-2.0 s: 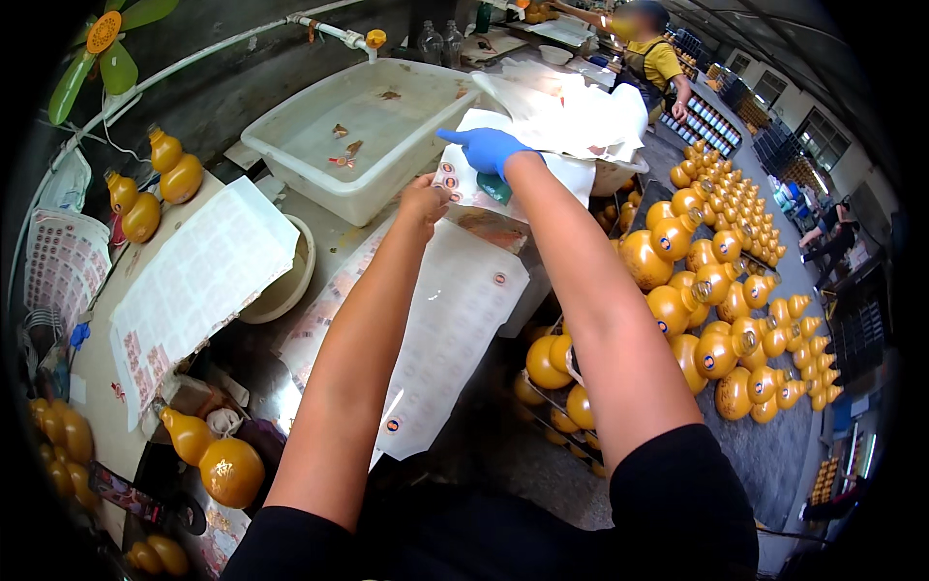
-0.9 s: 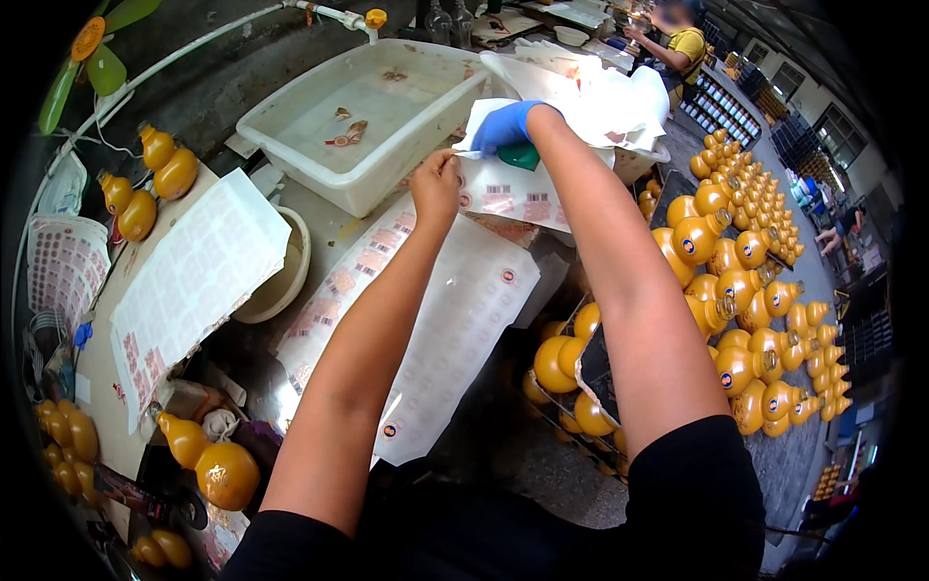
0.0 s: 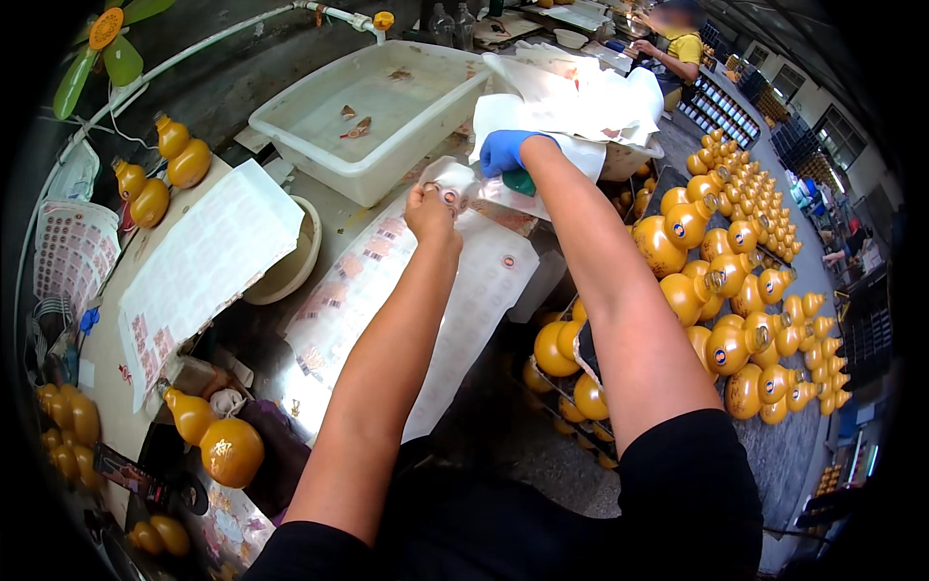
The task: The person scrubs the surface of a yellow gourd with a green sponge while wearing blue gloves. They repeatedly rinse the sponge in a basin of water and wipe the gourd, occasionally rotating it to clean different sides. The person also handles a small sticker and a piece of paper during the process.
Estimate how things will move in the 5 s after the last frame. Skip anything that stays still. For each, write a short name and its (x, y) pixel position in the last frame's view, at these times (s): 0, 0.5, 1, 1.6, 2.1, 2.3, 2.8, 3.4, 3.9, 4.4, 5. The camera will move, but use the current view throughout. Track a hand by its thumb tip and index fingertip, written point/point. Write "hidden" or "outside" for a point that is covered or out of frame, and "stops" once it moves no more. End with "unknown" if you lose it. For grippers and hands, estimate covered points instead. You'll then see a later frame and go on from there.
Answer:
green plastic squeegee: (520, 180) (485, 137) (401, 131) (395, 146) (404, 140) (406, 242) (416, 369) (415, 368) (405, 176) (375, 149) (406, 290)
paper scrap with round decals: (447, 186) (388, 161) (368, 121) (351, 128) (329, 137) (299, 253) (324, 367) (320, 362) (338, 146) (337, 141) hidden
left hand: (430, 181)/(437, 182) (356, 152)/(363, 147) (60, 425)/(58, 362) (143, 530)/(139, 506) (165, 520)/(154, 497) (296, 490)/(288, 455) (338, 406)/(345, 403) (334, 398)/(342, 387) (324, 515)/(324, 458) (218, 576)/(206, 517) (211, 566)/(192, 506)
right hand: (491, 177)/(489, 172) (414, 123)/(412, 133) (385, 107)/(385, 101) (381, 133)/(385, 124) (352, 123)/(355, 123) (321, 218)/(327, 216) (337, 347)/(338, 336) (338, 342)/(337, 332) (358, 139)/(357, 133) (369, 107)/(384, 103) (434, 389)/(397, 379)

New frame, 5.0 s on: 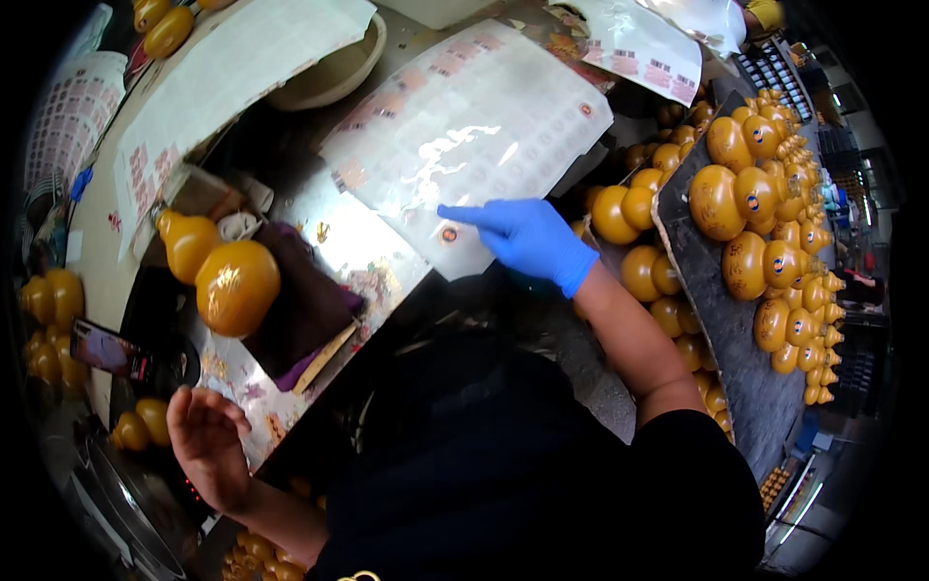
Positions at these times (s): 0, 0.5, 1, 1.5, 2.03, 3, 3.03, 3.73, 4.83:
green plastic squeegee: (469, 113) (496, 286) (493, 289) (511, 296) (551, 289) (244, 221) (239, 212) (286, 231) (299, 237)
small round sticker: (449, 234) (460, 231) (467, 238) (480, 250) (499, 226) (167, 232) (167, 233) (200, 242) (211, 235)
left hand: (200, 466)/(179, 379) (219, 445)/(209, 376) (230, 434)/(222, 371) (223, 426)/(216, 370) (201, 355)/(191, 327) (163, 278)/(168, 265) (161, 281)/(166, 267) (181, 252)/(187, 241) (119, 333)/(78, 376)
right hand: (493, 221)/(453, 204) (471, 226)/(475, 242) (465, 237)/(463, 229) (491, 241)/(490, 256) (502, 227)/(499, 223) (169, 230)/(183, 223) (167, 233)/(183, 224) (189, 227)/(221, 227) (208, 214)/(216, 208)

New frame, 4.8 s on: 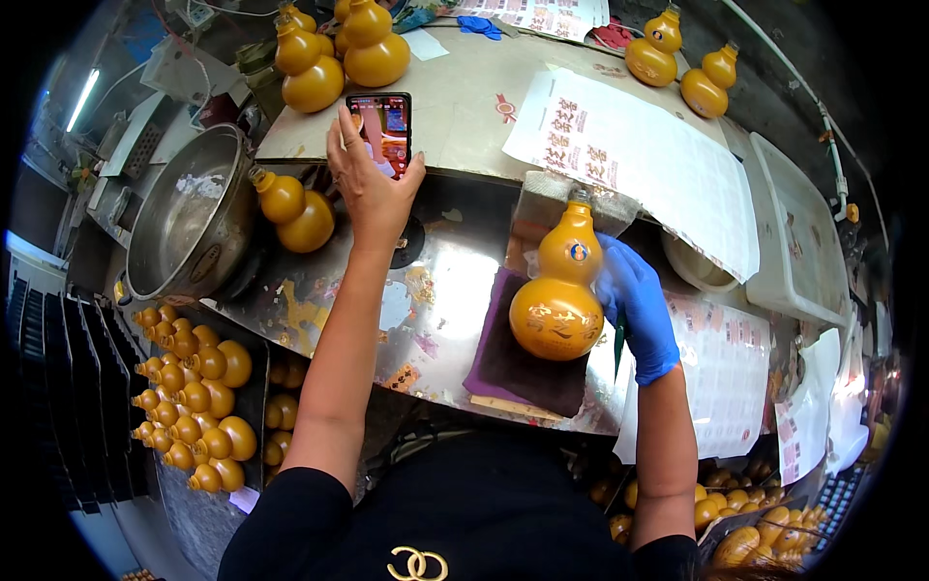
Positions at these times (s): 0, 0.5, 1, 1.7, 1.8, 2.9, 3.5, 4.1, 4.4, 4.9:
green plastic squeegee: (620, 343) (625, 352) (614, 338) (614, 335) (613, 336) (616, 330) (614, 326) (631, 311) (620, 259) (612, 320)
left hand: (413, 157)/(342, 109) (428, 170)/(357, 121) (573, 248)/(561, 223) (567, 242)/(562, 223) (566, 241)/(562, 222) (561, 238)/(561, 223) (576, 250)/(563, 224) (575, 245)/(567, 234) (581, 261)/(571, 233) (574, 243)/(570, 236)
right hand: (606, 251)/(592, 239) (611, 261)/(597, 245) (587, 250)/(574, 249) (590, 246)/(573, 252) (587, 247)/(573, 253) (592, 247)/(572, 254) (584, 236)/(571, 260) (637, 237)/(598, 261) (626, 249)/(621, 228) (583, 251)/(604, 283)

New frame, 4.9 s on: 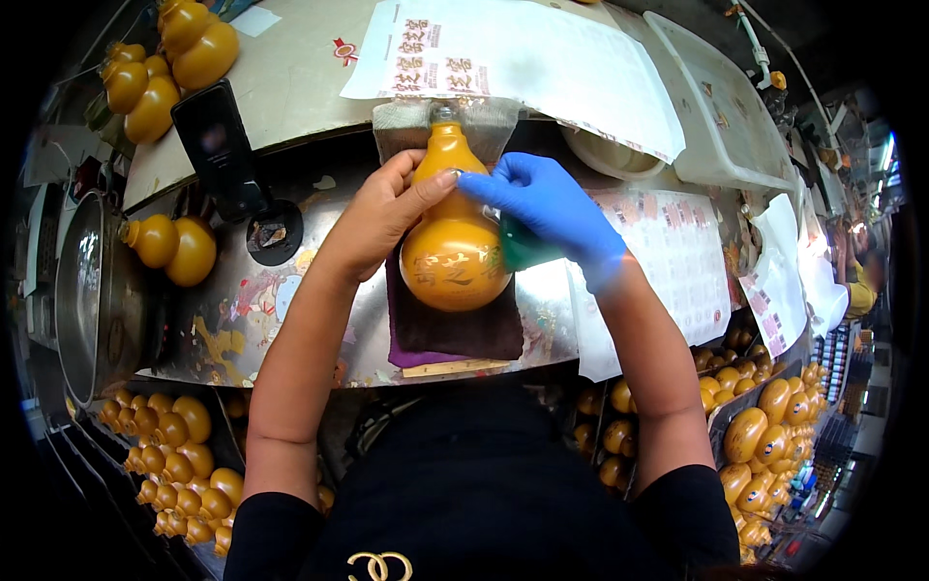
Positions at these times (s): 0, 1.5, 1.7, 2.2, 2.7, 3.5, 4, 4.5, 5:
yellow gourd-shaped bottle: (454, 232) (457, 230) (456, 229) (455, 229) (453, 229) (453, 229) (451, 232) (449, 230) (466, 272)
green plastic squeegee: (525, 243) (460, 126) (471, 113) (475, 106) (468, 231) (497, 150) (457, 201) (479, 227) (566, 201)
small round sticker: (454, 177) (454, 177) (454, 177) (454, 177) (454, 177) (454, 177) (454, 177) (465, 221) (477, 267)
left hand: (451, 170)/(451, 163) (445, 157)/(451, 158) (432, 156)/(453, 155) (436, 150)/(454, 156) (450, 151)/(461, 161) (441, 140)/(452, 161) (437, 137)/(454, 161) (462, 169)/(458, 162) (479, 189)/(499, 188)
right hand: (466, 176)/(505, 203) (455, 123)/(447, 95) (466, 113)/(458, 89) (469, 125)/(458, 95) (495, 232)/(469, 226) (489, 140)/(496, 122) (493, 208)/(473, 195) (498, 236)/(476, 225) (578, 159)/(556, 154)

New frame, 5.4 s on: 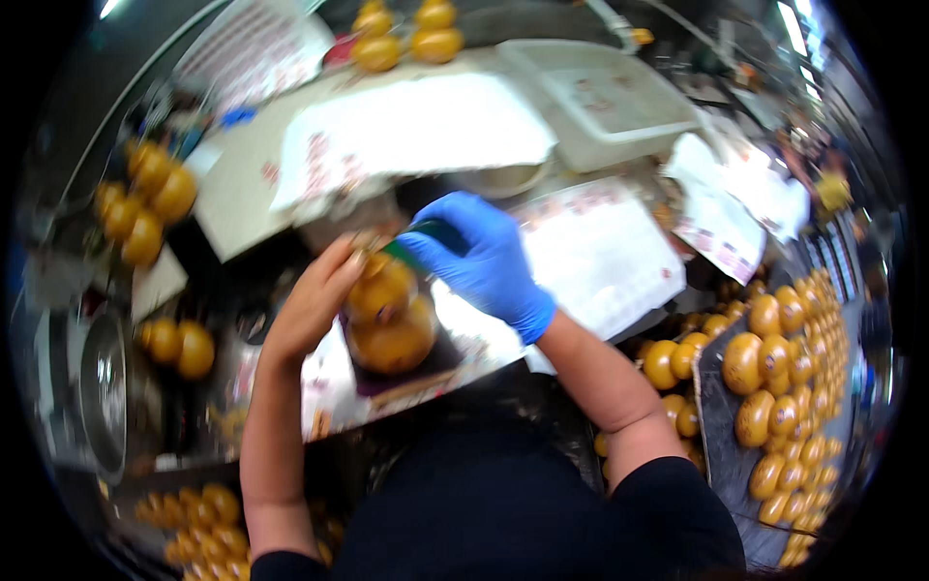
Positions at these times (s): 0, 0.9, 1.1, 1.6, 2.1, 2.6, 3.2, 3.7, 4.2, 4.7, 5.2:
yellow gourd-shaped bottle: (388, 317) (254, 77) (260, 83) (257, 87) (285, 74) stops
green plastic squeegee: (427, 244) (615, 184) (673, 146) (589, 111) (634, 123) (627, 127) (621, 124) (625, 127) (621, 127) (610, 117) (610, 117)
paper scrap with round decals: hidden (565, 87) (565, 87) (565, 87) (565, 87) (548, 92) (566, 136) hidden hidden hidden hidden
left hand: (368, 264)/(384, 251) (236, 39)/(234, 40) (237, 48)/(231, 48) (228, 48)/(217, 39) (552, 77)/(554, 76) (521, 109)/(536, 87) (549, 145)/(567, 146) (585, 163)/(591, 149) (594, 165)/(595, 152) (604, 154)/(595, 145) (573, 149)/(581, 147)
right hand: (412, 244)/(422, 231) (626, 136)/(614, 148) (689, 124)/(675, 108) (580, 89)/(579, 87) (636, 90)/(632, 95) (630, 93)/(625, 98) stops

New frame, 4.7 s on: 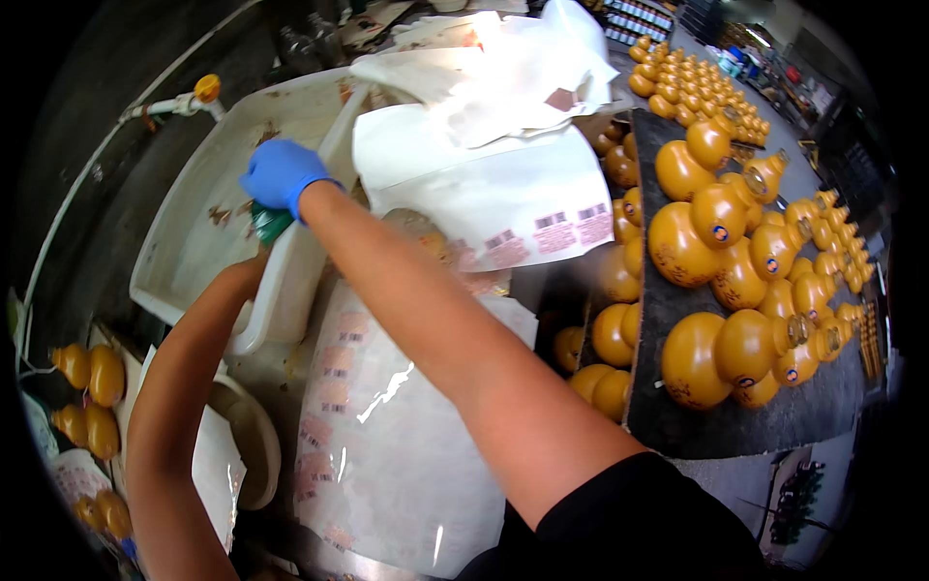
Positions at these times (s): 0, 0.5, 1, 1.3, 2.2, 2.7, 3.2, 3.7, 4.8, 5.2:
green plastic squeegee: (270, 222) (269, 223) (267, 222) (286, 200) (358, 410) (481, 420) (420, 551) (442, 558) outside outside
paper scrap with round decals: hidden hidden hidden (218, 295) (417, 455) (424, 419) (427, 428) (430, 438) stops
left hand: (312, 259)/(305, 243) (280, 301)/(290, 272) (244, 305)/(265, 281) (221, 280)/(232, 263) outside outside outside unknown
right hand: (257, 177)/(265, 174) (253, 178)/(262, 179) (254, 177)/(265, 172) (256, 168)/(266, 167) (284, 386)/(288, 375) (439, 405)/(430, 409) (336, 540)/(345, 541) (365, 542)/(369, 544) outside outside

